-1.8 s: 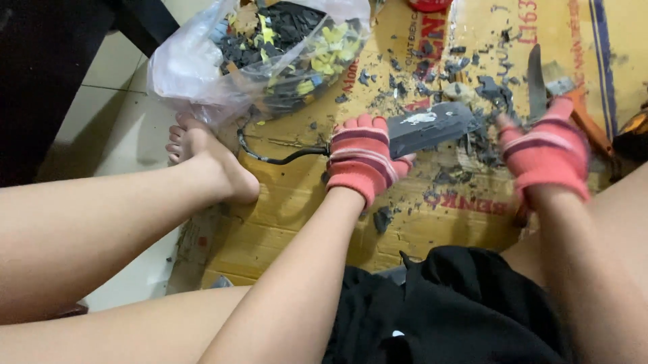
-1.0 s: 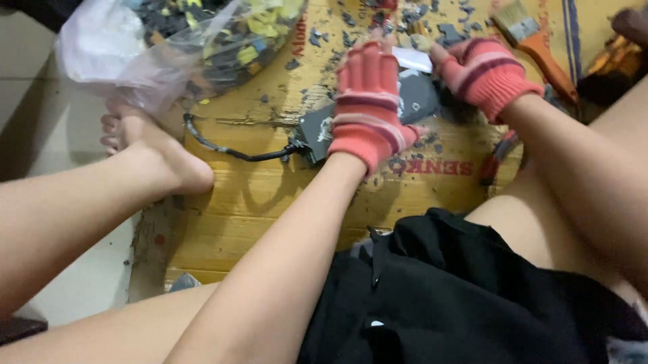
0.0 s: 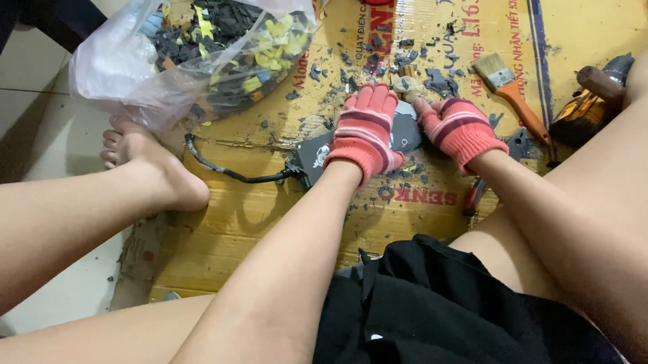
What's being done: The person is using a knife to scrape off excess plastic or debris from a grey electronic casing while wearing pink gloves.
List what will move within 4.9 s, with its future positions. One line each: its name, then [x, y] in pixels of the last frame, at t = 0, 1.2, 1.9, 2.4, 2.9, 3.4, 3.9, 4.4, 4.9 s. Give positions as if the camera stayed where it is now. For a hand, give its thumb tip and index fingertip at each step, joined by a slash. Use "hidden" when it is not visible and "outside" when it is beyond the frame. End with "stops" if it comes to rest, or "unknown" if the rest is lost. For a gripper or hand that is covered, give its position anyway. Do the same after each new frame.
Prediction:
knife with yellow handle: [417, 111] [426, 105] [420, 107] [420, 109] [417, 107] [417, 104] [416, 108] [413, 113] [453, 84]
left hand: [403, 155]/[392, 92] [405, 156]/[394, 83] [405, 154]/[394, 89] [404, 155]/[394, 94] [405, 154]/[397, 92] [405, 152]/[396, 89] [407, 152]/[395, 90] [403, 154]/[393, 95] [405, 150]/[400, 72]
right hand: [417, 111]/[425, 127] [432, 96]/[433, 114] [426, 106]/[427, 113] [417, 105]/[426, 123] [415, 112]/[427, 116] [416, 102]/[421, 115] [414, 106]/[421, 121] [410, 111]/[415, 123] [451, 88]/[460, 95]

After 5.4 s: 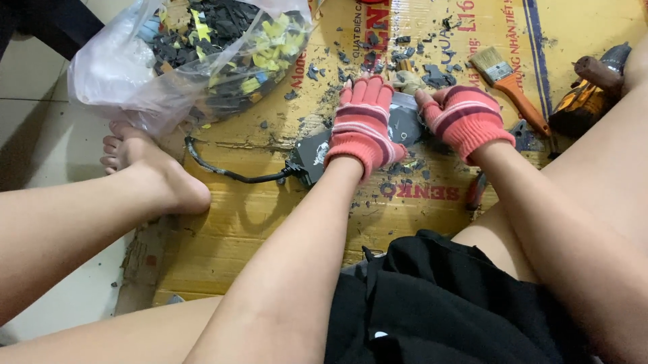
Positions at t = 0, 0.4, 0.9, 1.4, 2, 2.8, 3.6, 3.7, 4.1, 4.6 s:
knife with yellow handle: [418, 103] [415, 102] [415, 105] [427, 108] [459, 84] [418, 113] [443, 88] [463, 101] [418, 104] [414, 111]
left hand: [405, 149]/[388, 84] [403, 146]/[384, 86] [401, 148]/[383, 89] [402, 148]/[388, 82] [402, 147]/[394, 60] [404, 152]/[395, 85] [406, 147]/[403, 58] [404, 146]/[401, 58] [403, 147]/[389, 80] [406, 153]/[393, 88]
right hand: [420, 96]/[430, 112] [414, 97]/[425, 113] [413, 101]/[425, 116] [408, 115]/[425, 112] [440, 101]/[460, 109] [420, 112]/[425, 127] [441, 98]/[447, 119] [441, 106]/[466, 111] [421, 104]/[430, 116] [415, 108]/[425, 124]

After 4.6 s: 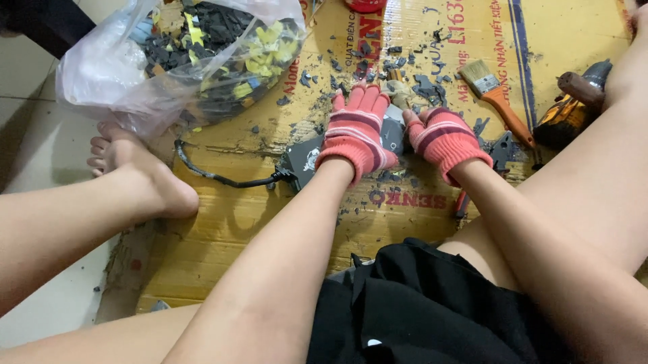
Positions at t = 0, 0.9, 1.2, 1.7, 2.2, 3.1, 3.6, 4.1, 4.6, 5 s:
grey electronic casing with black cable: [346, 148] [349, 148] [353, 151] [350, 148] [348, 151] [349, 152] [352, 145] [363, 149] [363, 157] [362, 157]
knife with yellow handle: [405, 117] [415, 120] [434, 104] [404, 116] [398, 119] [399, 117] [393, 111] [433, 119] [388, 185] [385, 173]
left hand: [397, 159]/[384, 95] [394, 156]/[383, 95] [393, 155]/[390, 79] [399, 155]/[380, 94] [396, 149]/[378, 96] [394, 151]/[380, 89] [378, 141]/[340, 91] [348, 128]/[328, 110] [352, 186]/[320, 143] [356, 190]/[326, 144]
right hand: [406, 115]/[415, 130] [397, 125]/[409, 131] [409, 119]/[423, 120] [407, 119]/[414, 125] [399, 121]/[409, 132] [395, 127]/[408, 134] [392, 117]/[411, 118] [434, 137]/[434, 141] [383, 189]/[396, 193] [383, 175]/[397, 178]

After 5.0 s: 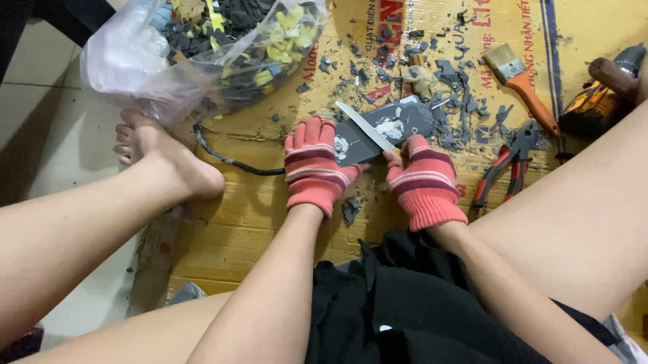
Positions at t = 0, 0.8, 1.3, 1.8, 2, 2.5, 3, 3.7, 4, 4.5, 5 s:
grey electronic casing with black cable: [369, 134] [368, 131] [369, 132] [364, 127] [362, 125] [362, 126] [361, 125] [359, 120] [360, 121] stops
knife with yellow handle: [392, 151] [406, 156] [393, 141] [406, 153] [406, 146] [383, 130] [375, 123] [402, 129] [408, 150] [403, 134] [452, 101]
left hand: [362, 168]/[331, 122] [361, 166]/[329, 123] [362, 169]/[331, 128] [360, 165]/[326, 126] [358, 163]/[326, 128] [355, 165]/[326, 130] [357, 163]/[324, 127] [351, 157]/[319, 119] [354, 160]/[320, 121] [355, 158]/[323, 119] [356, 150]/[324, 116]
right hand: [390, 153]/[405, 156] [407, 166]/[419, 162] [395, 155]/[407, 148] [414, 164]/[423, 162] [411, 156]/[420, 151] [387, 142]/[400, 133] [389, 137]/[381, 120] [410, 124]/[416, 126] [419, 155]/[415, 146] [417, 138]/[418, 129] [458, 120]/[457, 108]

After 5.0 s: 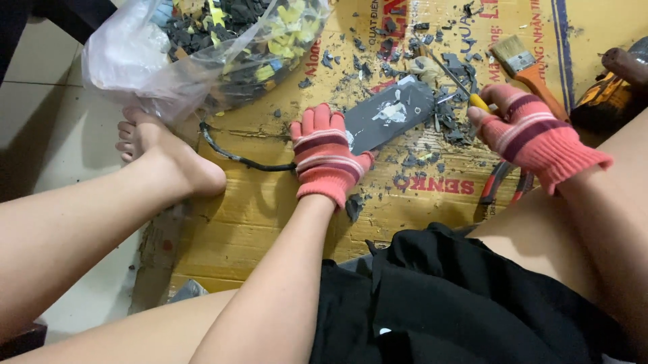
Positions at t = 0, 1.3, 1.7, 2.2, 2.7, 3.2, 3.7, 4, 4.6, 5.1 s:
grey electronic casing with black cable: [376, 121] [367, 124] [368, 123] [369, 123] [371, 120] [365, 121] [367, 121] [354, 128] [374, 121] [377, 124]
knife with yellow handle: [472, 98] [458, 97] [465, 98] [468, 87] stops
screwdriver with cloth-wrapped handle: [425, 69] [425, 69] [425, 69] [425, 69] [416, 54] [378, 7] [305, 48] [292, 53] [449, 37] [506, 29]
left hand: [367, 150]/[336, 115] [400, 129]/[382, 104] [403, 128]/[383, 103] [397, 127]/[378, 93] [383, 122]/[372, 94] [391, 133]/[344, 92] [381, 136]/[351, 102] [381, 132]/[350, 94] [396, 130]/[348, 103] [391, 127]/[362, 90]
right hand: [472, 120]/[471, 108] [454, 105]/[455, 108] [463, 114]/[469, 109] [510, 99]/[505, 84] [424, 53]/[440, 49] [383, 12]/[379, 17] [321, 71]/[293, 48] [311, 61]/[300, 52] [439, 32]/[434, 62] [509, 45]/[503, 45]

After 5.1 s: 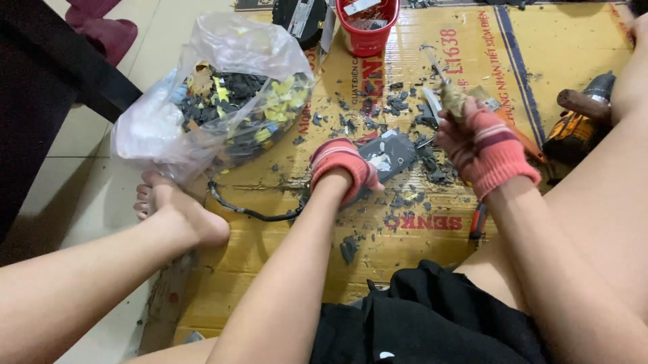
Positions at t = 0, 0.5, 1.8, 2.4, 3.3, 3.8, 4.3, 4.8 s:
grey electronic casing with black cable: [364, 169] [379, 164] [327, 148] [325, 149] [322, 138] [328, 141] [325, 148] [322, 145]
screwdriver with cloth-wrapped handle: [451, 94] [459, 88] [365, 145] [358, 145] hidden hidden [360, 137] [411, 120]
left hand: [377, 171]/[349, 139] [415, 161]/[382, 151] [304, 116]/[309, 134] [319, 120]/[313, 138] [329, 122]/[320, 137] [325, 120]/[316, 133] [319, 119]/[312, 134] [313, 118]/[310, 136]
right hand: [472, 95]/[470, 94] [461, 93]/[458, 94] [357, 158]/[354, 144] [350, 154]/[352, 137] [347, 173]/[341, 148] [341, 192]/[328, 171] [373, 154]/[356, 140] [403, 139]/[398, 116]

